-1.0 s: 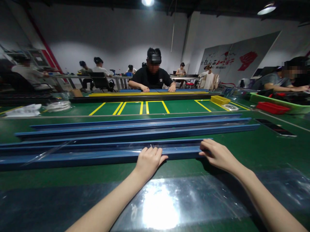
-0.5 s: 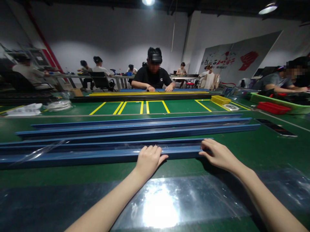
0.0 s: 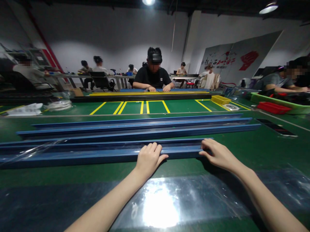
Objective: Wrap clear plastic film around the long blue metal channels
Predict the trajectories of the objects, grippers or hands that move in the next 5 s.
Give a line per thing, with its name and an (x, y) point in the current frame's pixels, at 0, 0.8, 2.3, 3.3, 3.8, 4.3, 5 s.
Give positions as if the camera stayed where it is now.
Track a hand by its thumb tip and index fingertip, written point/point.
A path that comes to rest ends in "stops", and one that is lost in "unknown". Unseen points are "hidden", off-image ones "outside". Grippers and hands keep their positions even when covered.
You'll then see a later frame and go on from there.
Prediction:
long blue metal channel: (104, 153) (106, 153) (110, 154) (111, 153) (118, 153) stops
clear plastic film strip: (119, 146) (118, 146) (119, 147) (119, 145) (126, 148) stops
left hand: (167, 156)/(159, 153) (167, 155)/(159, 155) (167, 155)/(159, 155) (166, 155)/(162, 147) (167, 155)/(161, 146) (168, 155)/(160, 151) (168, 154)/(158, 155)
right hand: (201, 150)/(204, 152) (195, 152)/(196, 152) (186, 152)/(186, 154) (194, 151)/(193, 154) (210, 150)/(209, 152) (209, 150)/(208, 152) (204, 151)/(206, 150)

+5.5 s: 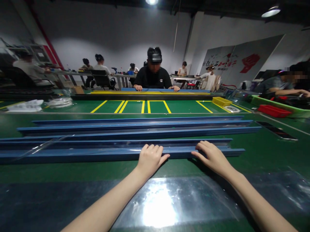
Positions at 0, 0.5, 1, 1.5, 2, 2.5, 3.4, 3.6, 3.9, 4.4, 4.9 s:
long blue metal channel: (121, 152) (121, 152) (130, 152) (133, 152) stops
clear plastic film strip: (127, 148) (127, 147) (136, 148) stops
left hand: (169, 154)/(160, 154) (168, 155)/(162, 152) (168, 155)/(165, 150) (167, 155)/(160, 155) (168, 155)/(160, 155) (168, 156)/(164, 149) (168, 155)/(160, 154) stops
right hand: (193, 152)/(196, 153) (184, 152)/(183, 154) (204, 152)/(202, 153) (208, 151)/(206, 152) stops

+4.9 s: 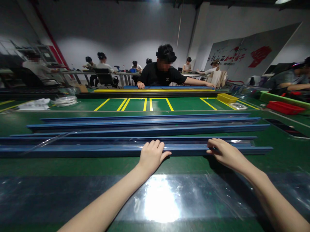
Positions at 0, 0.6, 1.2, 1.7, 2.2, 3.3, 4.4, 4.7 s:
long blue metal channel: (136, 148) (136, 149) (136, 149) (139, 149) (148, 150) stops
clear plastic film strip: (139, 143) (139, 144) (140, 144) (144, 143) (154, 145) stops
right hand: (208, 149)/(210, 151) (195, 154)/(198, 150) (187, 151)/(188, 152) (202, 151)/(202, 153) (211, 151)/(217, 151) (200, 151)/(201, 152) (199, 151)/(202, 155) (199, 152)/(202, 155)

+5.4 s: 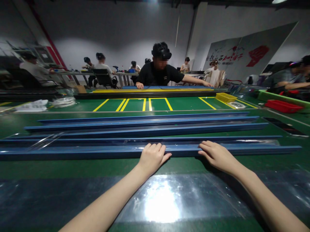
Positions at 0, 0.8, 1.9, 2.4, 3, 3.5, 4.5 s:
clear plastic film strip: (153, 143) (154, 143) (154, 143) (161, 144) stops
left hand: (171, 154)/(162, 153) (172, 154)/(161, 152) (171, 155)/(169, 147) (170, 154)/(163, 150) (170, 154)/(162, 152) (171, 156)/(166, 147) (172, 155)/(161, 154)
right hand: (199, 151)/(201, 154) (201, 150)/(201, 153) (210, 150)/(211, 153) (206, 152)/(210, 150) (196, 149)/(196, 153) (203, 150)/(205, 154) (201, 151)/(202, 154)

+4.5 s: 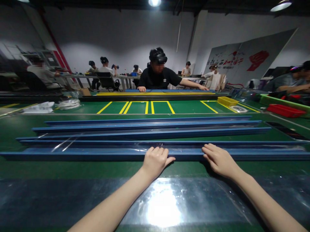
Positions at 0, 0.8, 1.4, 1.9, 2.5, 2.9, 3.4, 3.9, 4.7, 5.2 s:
clear plastic film strip: (166, 147) (165, 147) (165, 146) (164, 147) (168, 147) (170, 146) (168, 147) (162, 147) (156, 147) (156, 148)
left hand: (175, 158)/(165, 157) (175, 159)/(165, 157) (175, 159)/(166, 155) (175, 158)/(165, 156) (173, 158)/(166, 155) (173, 157)/(166, 155) (159, 156)/(154, 153) (146, 157)/(139, 153) (146, 157)/(137, 157) (145, 157)/(137, 157)
right hand: (204, 155)/(205, 158) (204, 155)/(204, 157) (199, 156)/(197, 155) (199, 155)/(197, 157) (194, 158)/(196, 157) (192, 158)/(196, 157) (181, 156)/(180, 155) (166, 144)/(171, 152) (177, 143)/(180, 152) (175, 143)/(179, 152)

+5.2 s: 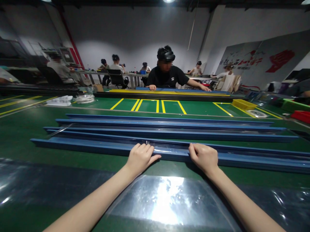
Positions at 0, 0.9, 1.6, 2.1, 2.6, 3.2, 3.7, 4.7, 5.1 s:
long blue metal channel: (170, 152) (170, 153) (170, 152) (171, 152) (174, 153) (178, 155) (182, 155) stops
clear plastic film strip: (170, 148) (171, 148) (171, 148) (171, 147) (174, 148) (178, 149) stops
left hand: (160, 156)/(151, 155) (160, 156)/(151, 154) (160, 156)/(150, 153) (160, 156)/(150, 154) (152, 148)/(149, 152) (154, 151)/(152, 152) (160, 157)/(154, 153) stops
right hand: (191, 145)/(193, 154) (191, 144)/(193, 154) (191, 145)/(193, 154) (188, 145)/(192, 155) (159, 144)/(162, 150) (173, 146)/(176, 151) (187, 146)/(189, 153) stops

